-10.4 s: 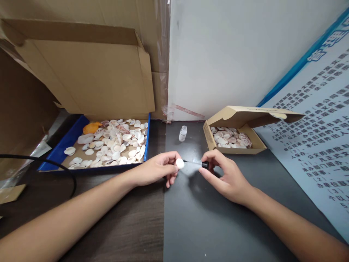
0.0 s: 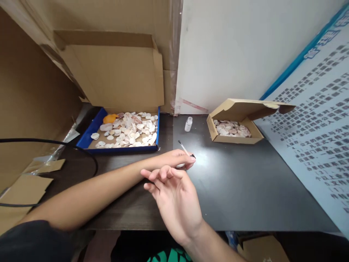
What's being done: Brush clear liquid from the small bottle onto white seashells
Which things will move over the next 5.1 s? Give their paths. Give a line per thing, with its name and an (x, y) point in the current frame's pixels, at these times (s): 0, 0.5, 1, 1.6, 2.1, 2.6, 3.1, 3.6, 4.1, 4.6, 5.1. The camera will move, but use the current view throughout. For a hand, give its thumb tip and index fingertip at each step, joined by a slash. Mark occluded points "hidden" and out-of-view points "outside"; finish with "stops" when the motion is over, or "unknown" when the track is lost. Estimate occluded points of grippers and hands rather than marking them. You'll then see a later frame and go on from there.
small white seashell: (181, 165) (179, 163) (177, 160) (183, 152) (187, 145) (187, 144) (188, 145) (188, 145) (189, 145) (191, 150) (191, 151)
applicator brush with black cap: (187, 151) (183, 148) (182, 146) (202, 141) (201, 143) (201, 144) (201, 143) (201, 144) (202, 141) (201, 148) (205, 146)
left hand: (198, 160)/(186, 166) (196, 155)/(186, 166) (194, 151)/(186, 162) (189, 152)/(187, 150) (194, 144)/(188, 144) (193, 149)/(187, 148) (194, 148)/(187, 149) (195, 146)/(187, 149) (195, 148)/(188, 151) (196, 154)/(189, 154) (195, 155)/(190, 156)
right hand: (169, 169)/(166, 180) (111, 216)/(115, 181) (186, 175)/(182, 170) (206, 143)/(204, 139) (206, 145)/(202, 139) (206, 145)/(204, 141) (206, 149)/(202, 145) (208, 148)/(202, 146) (209, 148)/(203, 146) (210, 149)/(204, 149) (212, 146)/(207, 147)

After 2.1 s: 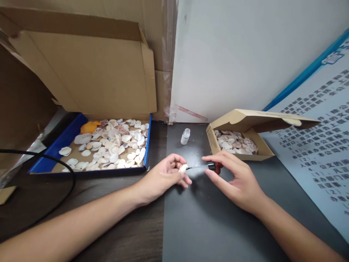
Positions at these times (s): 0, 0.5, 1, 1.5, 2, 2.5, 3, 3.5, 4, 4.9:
small white seashell: (183, 169) (183, 167) (185, 169) (185, 170) (185, 171) (188, 177) (188, 178) (188, 179) (188, 179) (186, 171)
applicator brush with black cap: (201, 167) (202, 170) (202, 168) (202, 171) (204, 167) (202, 178) (207, 174) (208, 172) (208, 173) (207, 166)
left hand: (192, 170)/(184, 165) (191, 176)/(183, 172) (192, 176)/(183, 175) (193, 175)/(183, 174) (194, 177)/(184, 177) (195, 185)/(186, 182) (194, 186)/(186, 185) (194, 186)/(186, 184) (195, 187)/(186, 184) (193, 178)/(185, 177)
right hand: (208, 170)/(202, 161) (209, 172)/(205, 166) (209, 177)/(203, 172) (211, 177)/(203, 175) (213, 177)/(204, 176) (214, 180)/(207, 181) (217, 176)/(210, 178) (216, 175)/(210, 177) (217, 170)/(211, 172) (215, 172)/(212, 167)

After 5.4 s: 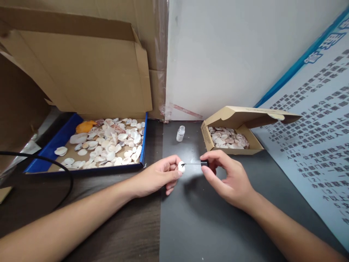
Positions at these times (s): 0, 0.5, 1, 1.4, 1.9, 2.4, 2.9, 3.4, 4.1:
right hand: (205, 167)/(203, 161) (206, 167)/(205, 162) (208, 166)/(207, 161) (207, 168)/(206, 164) (206, 168)/(206, 164) (206, 168)/(206, 164) (206, 167)/(205, 164) (210, 163)/(207, 160) (208, 166)/(210, 162)

